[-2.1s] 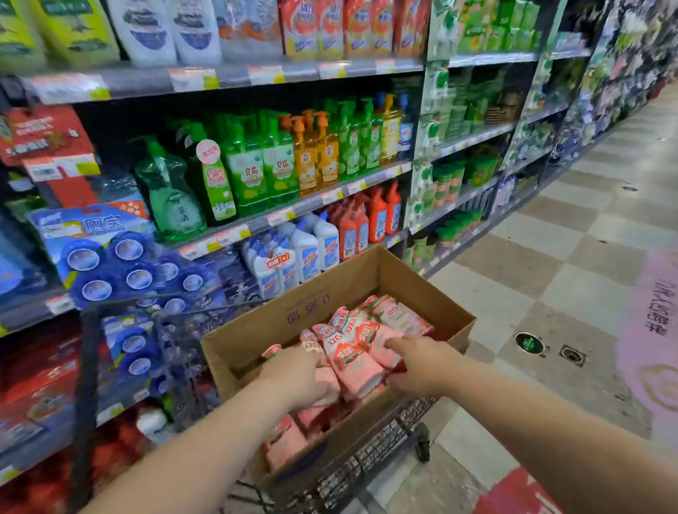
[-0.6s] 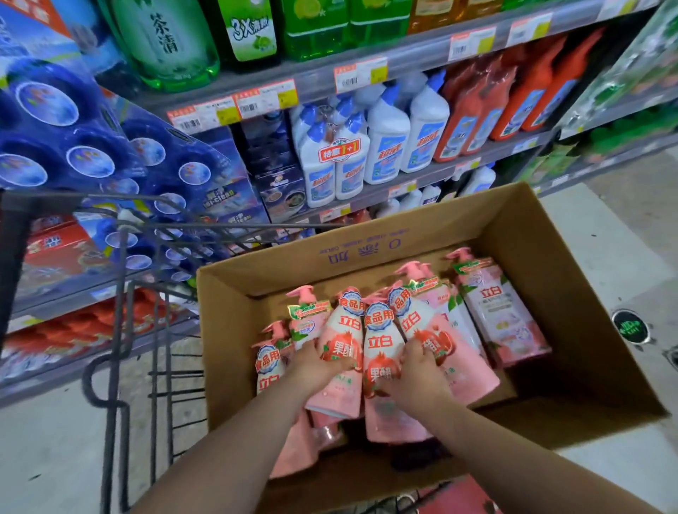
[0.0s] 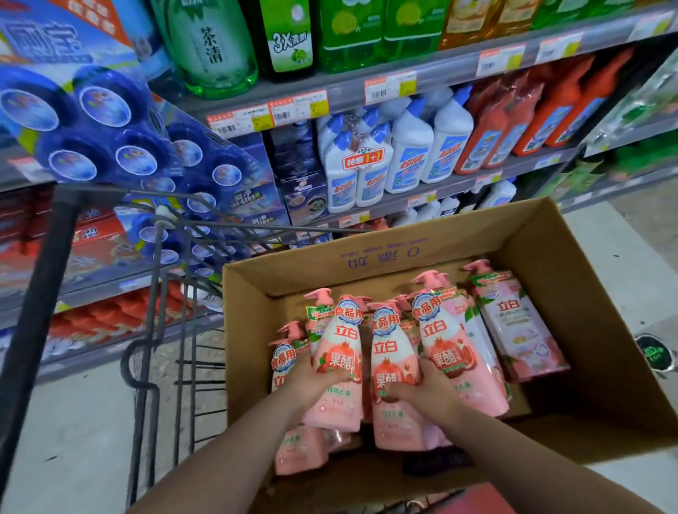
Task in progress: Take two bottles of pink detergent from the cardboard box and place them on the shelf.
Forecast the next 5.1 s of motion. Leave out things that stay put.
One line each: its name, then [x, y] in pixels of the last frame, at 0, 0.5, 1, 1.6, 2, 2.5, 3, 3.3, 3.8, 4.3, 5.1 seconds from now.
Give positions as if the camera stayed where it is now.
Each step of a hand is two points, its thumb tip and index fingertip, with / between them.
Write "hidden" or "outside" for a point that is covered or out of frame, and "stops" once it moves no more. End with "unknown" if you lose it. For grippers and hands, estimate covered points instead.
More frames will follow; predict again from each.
pink pomegranate detergent bottle: [338, 367] [335, 373] outside hidden hidden hidden hidden hidden hidden hidden hidden
pink pomegranate detergent bottle: [395, 378] [418, 357] outside hidden hidden hidden hidden hidden hidden hidden hidden
left hand: [350, 373]/[334, 360] [351, 384]/[325, 368] outside unknown
right hand: [383, 390]/[394, 370] [409, 367]/[411, 341] outside/[324, 447] unknown

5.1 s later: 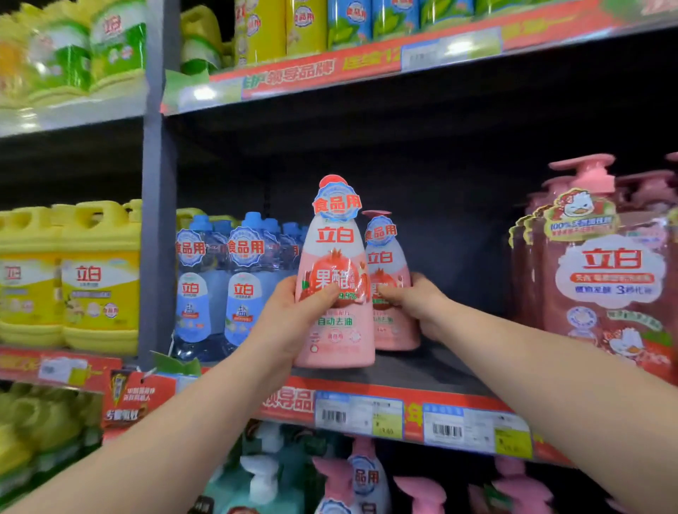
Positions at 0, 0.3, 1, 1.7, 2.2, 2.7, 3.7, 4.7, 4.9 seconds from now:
pink pomegranate detergent bottle: [334, 278] [333, 277] [370, 292] [381, 290] [348, 287] [341, 286] [340, 293] [340, 293] hidden
left hand: [336, 286]/[327, 282] [335, 290]/[326, 280] [373, 306]/[358, 286] [353, 346]/[348, 296] [352, 344]/[354, 311] [350, 346]/[355, 316] [357, 350]/[331, 322] unknown
right hand: [373, 292]/[387, 283] [378, 296]/[387, 284] [361, 297]/[370, 288] [378, 339]/[385, 306] [338, 331]/[350, 303] [333, 329]/[344, 302] [396, 344]/[402, 314] unknown

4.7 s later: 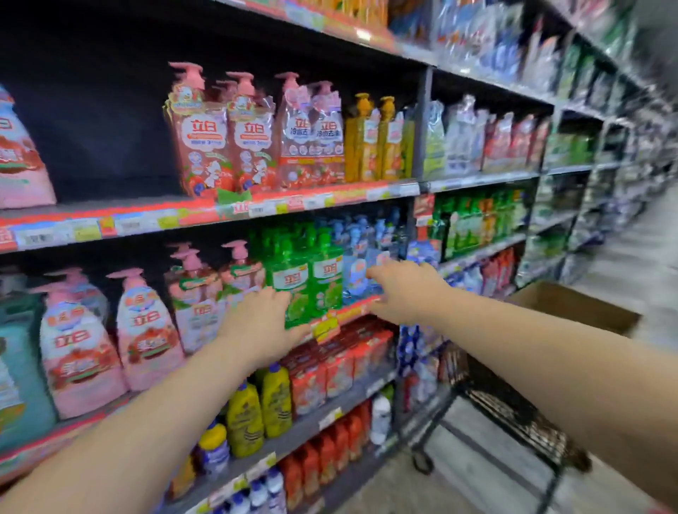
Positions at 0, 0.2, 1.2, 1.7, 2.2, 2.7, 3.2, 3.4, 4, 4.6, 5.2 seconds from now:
pink pomegranate detergent bottle: hidden hidden hidden hidden [530, 383] [530, 383] [530, 383] [530, 383] [532, 383] [537, 376] [542, 312]
pink pomegranate detergent bottle: hidden hidden [566, 335] [566, 335] [566, 335] [566, 335] [566, 335] [566, 335] [564, 336] [564, 337] [554, 290]
left hand: [312, 321]/[289, 295] [440, 326]/[410, 304] outside/[663, 343] [630, 336]/[605, 325] [614, 323]/[591, 320] [564, 339]/[543, 338] [533, 361]/[515, 366] [539, 371]/[524, 377] [536, 380]/[522, 390] [544, 374]/[528, 382] [549, 310]/[533, 316]
right hand: [362, 301]/[366, 273] [495, 312]/[496, 285] outside outside [650, 309]/[636, 301] [609, 319]/[594, 314] [574, 329]/[562, 320] [567, 332]/[558, 323] [566, 338]/[558, 334] [563, 339]/[558, 336] [556, 293]/[550, 286]

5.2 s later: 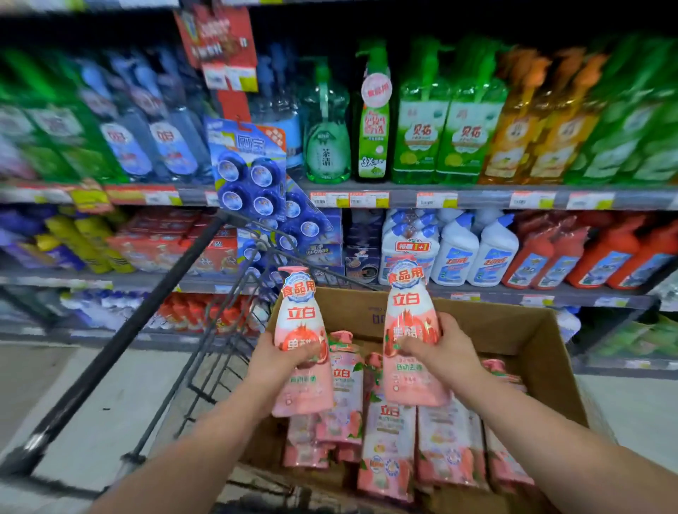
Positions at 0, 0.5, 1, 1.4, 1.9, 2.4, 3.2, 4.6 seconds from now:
pink pomegranate detergent bottle: [301, 344] [174, 338] outside outside outside outside outside outside
pink pomegranate detergent bottle: [411, 335] [306, 286] outside outside outside outside outside outside
left hand: [319, 353]/[300, 340] [202, 334]/[178, 328] outside outside outside outside outside outside
right hand: [398, 341]/[420, 322] [292, 292]/[312, 262] outside outside outside outside outside outside

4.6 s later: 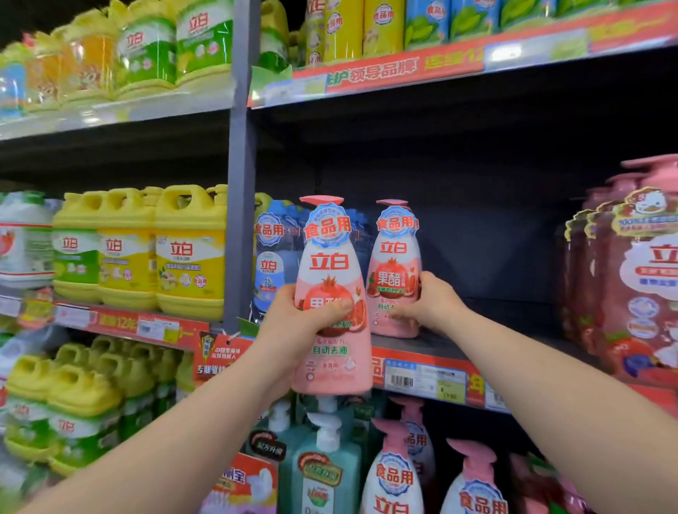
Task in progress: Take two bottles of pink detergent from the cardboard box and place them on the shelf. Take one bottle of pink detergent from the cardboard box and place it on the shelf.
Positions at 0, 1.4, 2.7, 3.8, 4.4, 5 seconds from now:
pink pomegranate detergent bottle: [331, 300] [387, 274] [382, 271] hidden hidden hidden
left hand: [351, 307]/[331, 293] [358, 309]/[353, 264] [368, 332]/[366, 291] unknown
right hand: [387, 310]/[404, 284] [380, 325]/[400, 266] [404, 320]/[421, 276] unknown

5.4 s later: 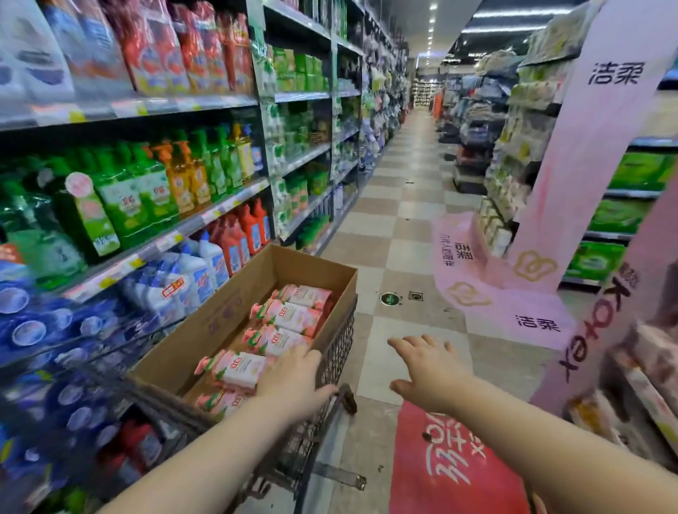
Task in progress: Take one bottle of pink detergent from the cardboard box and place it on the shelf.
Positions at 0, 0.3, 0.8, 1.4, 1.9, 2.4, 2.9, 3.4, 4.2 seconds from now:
pink and white peach detergent pump bottle: [289, 317] [289, 317] [289, 317] [289, 317] [289, 317] [291, 318] [277, 289] [246, 263] [137, 393]
left hand: [338, 383]/[318, 358] [349, 332]/[326, 323] [302, 310]/[282, 305] [279, 312]/[261, 313] [283, 315]/[271, 323] [285, 319]/[272, 324] [284, 286]/[273, 293] [257, 267]/[239, 271] [192, 364]/[104, 412]
right hand: [388, 376]/[387, 334] [389, 313]/[381, 284] [341, 289]/[331, 273] [305, 291]/[300, 285] [289, 317]/[291, 314] [284, 320]/[286, 320] [271, 289]/[271, 293] [239, 259]/[231, 260] [111, 387]/[48, 404]

